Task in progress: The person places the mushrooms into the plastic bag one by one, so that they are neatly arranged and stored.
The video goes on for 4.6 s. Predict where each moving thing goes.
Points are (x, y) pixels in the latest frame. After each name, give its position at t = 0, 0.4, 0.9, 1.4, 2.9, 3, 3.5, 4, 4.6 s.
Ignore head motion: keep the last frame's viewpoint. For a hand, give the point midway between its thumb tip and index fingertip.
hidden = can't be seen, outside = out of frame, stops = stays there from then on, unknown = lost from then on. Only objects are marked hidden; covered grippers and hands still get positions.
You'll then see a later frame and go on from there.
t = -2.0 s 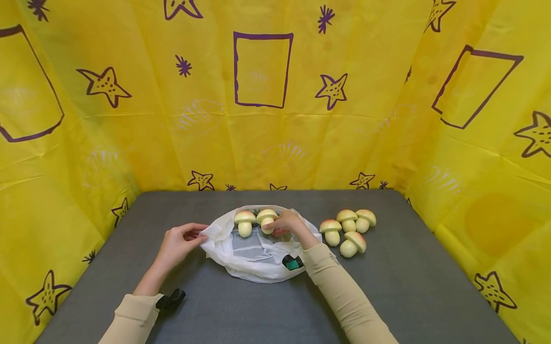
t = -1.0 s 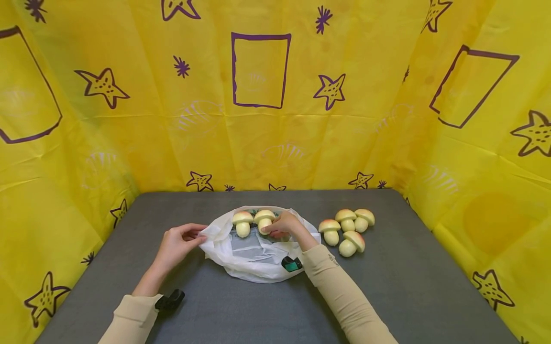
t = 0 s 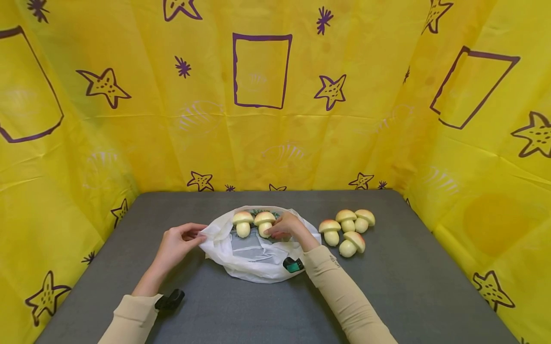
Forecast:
right hand: (264, 234) (266, 233) (270, 228) (279, 222) (324, 211) (328, 211) (342, 210) (356, 213) (371, 219)

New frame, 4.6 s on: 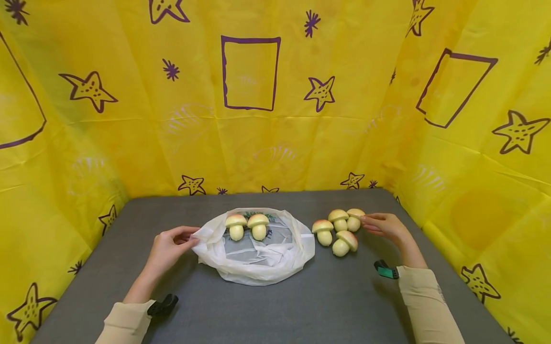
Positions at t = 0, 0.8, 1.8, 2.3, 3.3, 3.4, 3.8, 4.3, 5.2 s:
yellow toy mushroom: (355, 220) (355, 220) (355, 218) (355, 219) (360, 221) (360, 220) stops
right hand: (362, 218) (361, 229) (355, 227) (355, 227) (359, 229) (359, 230) (361, 231) stops

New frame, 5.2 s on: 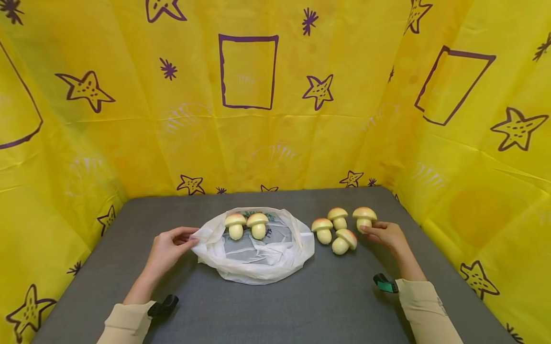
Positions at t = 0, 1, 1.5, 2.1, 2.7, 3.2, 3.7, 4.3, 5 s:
yellow toy mushroom: (364, 219) (359, 216) (351, 214) (336, 211) (325, 210) (315, 210) (300, 210) (286, 213) (279, 218)
right hand: (364, 228) (359, 224) (351, 222) (337, 219) (326, 217) (315, 218) (300, 219) (284, 221) (275, 229)

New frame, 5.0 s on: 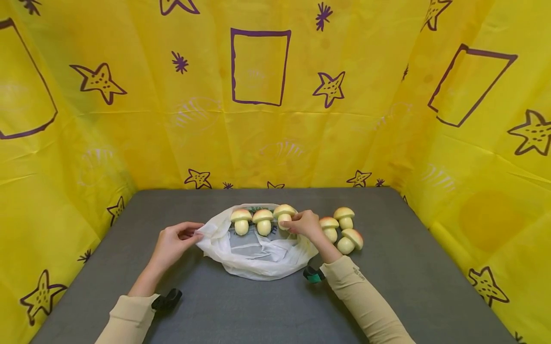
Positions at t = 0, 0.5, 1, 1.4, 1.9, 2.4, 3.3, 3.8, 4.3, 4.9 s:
right hand: (281, 226) (283, 230) (283, 231) (283, 231) (283, 233) (283, 232) (289, 228) (302, 225) (316, 227) (334, 235)

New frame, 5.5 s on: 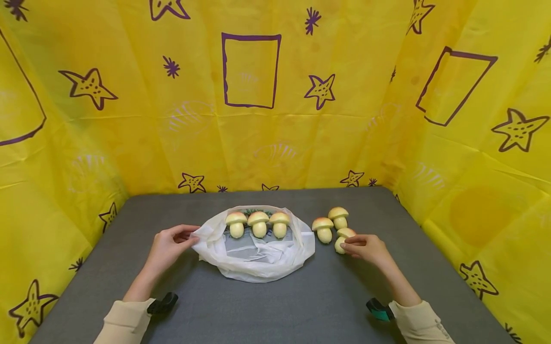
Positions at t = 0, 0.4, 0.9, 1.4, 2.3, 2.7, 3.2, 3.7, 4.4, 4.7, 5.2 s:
yellow toy mushroom: (344, 241) (347, 239) (348, 239) (347, 239) (346, 239) (345, 238) (348, 237) (344, 233) (326, 228) (320, 228) (304, 227)
right hand: (342, 246) (350, 246) (352, 247) (350, 246) (348, 245) (346, 245) (348, 245) (343, 241) (327, 238) (318, 238) (304, 238)

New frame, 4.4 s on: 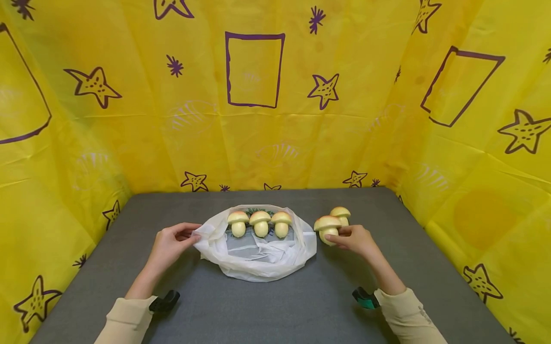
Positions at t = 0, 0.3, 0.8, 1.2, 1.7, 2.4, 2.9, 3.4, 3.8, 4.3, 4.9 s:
yellow toy mushroom: (328, 229) (321, 229) (306, 227) (290, 228) (269, 231) (247, 239) (240, 243) stops
right hand: (328, 239) (319, 238) (305, 238) (289, 238) (269, 242) (249, 251) (240, 257) stops

